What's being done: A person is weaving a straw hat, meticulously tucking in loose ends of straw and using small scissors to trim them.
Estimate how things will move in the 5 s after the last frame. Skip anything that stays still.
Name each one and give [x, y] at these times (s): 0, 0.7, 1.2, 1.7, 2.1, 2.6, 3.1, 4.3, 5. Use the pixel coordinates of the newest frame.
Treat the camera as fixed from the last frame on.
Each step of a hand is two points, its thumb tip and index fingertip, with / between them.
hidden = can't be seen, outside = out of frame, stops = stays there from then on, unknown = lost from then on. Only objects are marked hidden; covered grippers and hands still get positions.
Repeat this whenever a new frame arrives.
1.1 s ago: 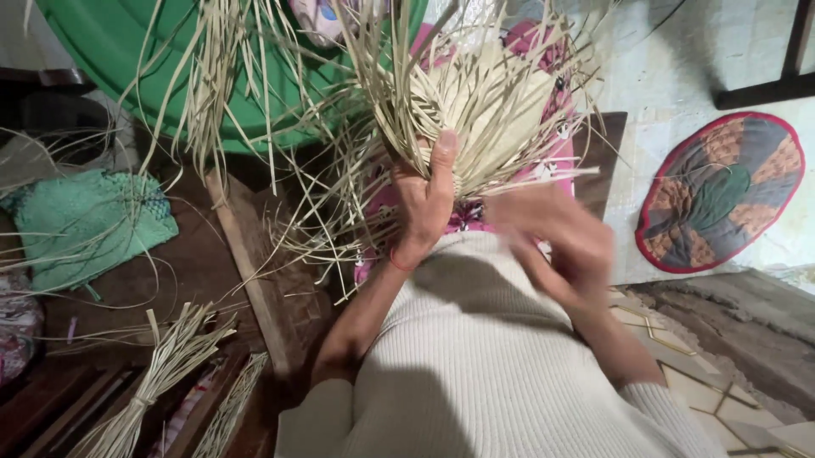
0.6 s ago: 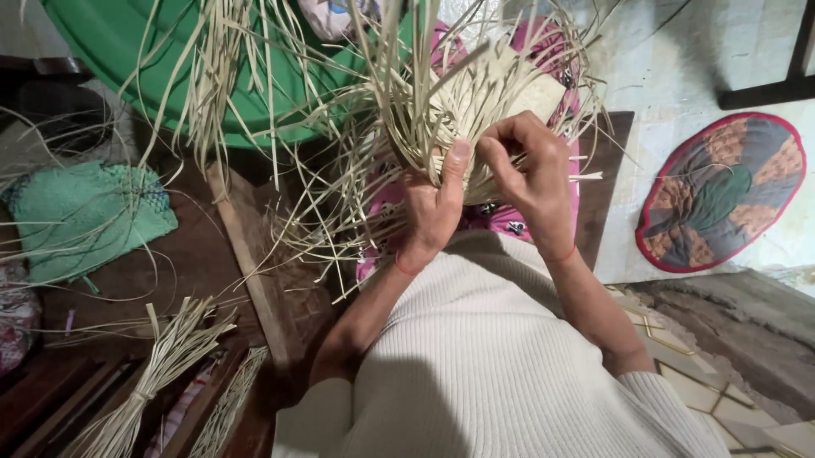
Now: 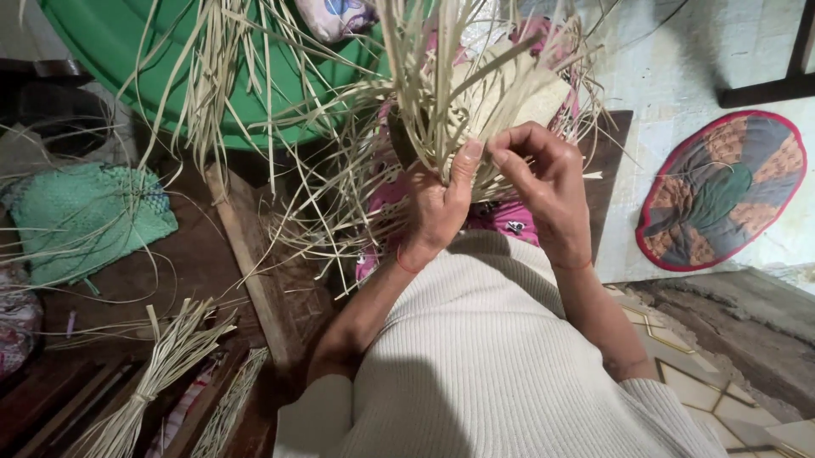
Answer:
left hand: [477, 140]/[478, 134] [477, 146]/[471, 138] [469, 153]/[479, 162] [472, 165]/[477, 165] [466, 160]/[459, 141] [460, 153]/[465, 142] [469, 166]/[469, 155] stops
right hand: [491, 152]/[491, 154] [492, 157]/[491, 145] [472, 165]/[476, 166] [488, 146]/[492, 159] [490, 133]/[497, 136] [474, 154]/[478, 154] [490, 144]/[494, 154] [491, 138]/[495, 141] [476, 165]/[481, 156]

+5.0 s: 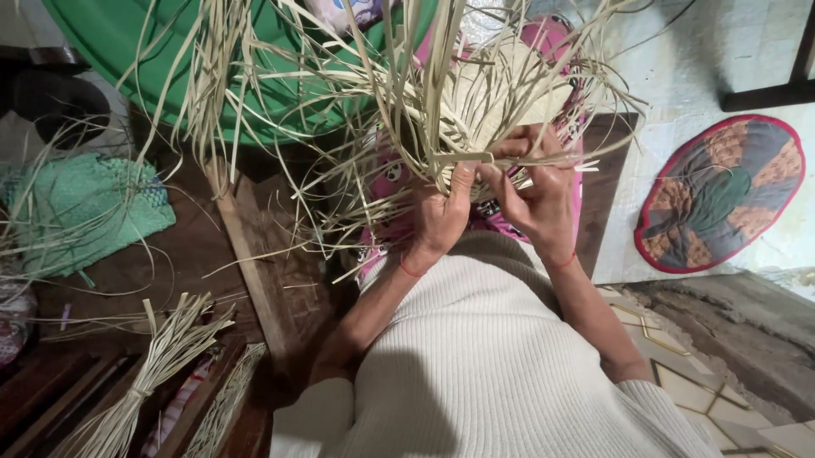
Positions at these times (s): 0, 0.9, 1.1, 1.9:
partly woven straw hat: [484, 108] [481, 110] [483, 110] [509, 85]
left hand: [473, 164]/[472, 154] [470, 170]/[470, 155] [477, 173]/[471, 158] [493, 155]/[484, 133]
right hand: [483, 166]/[488, 157] [481, 160]/[487, 155] [480, 154]/[484, 153] [507, 144]/[508, 134]

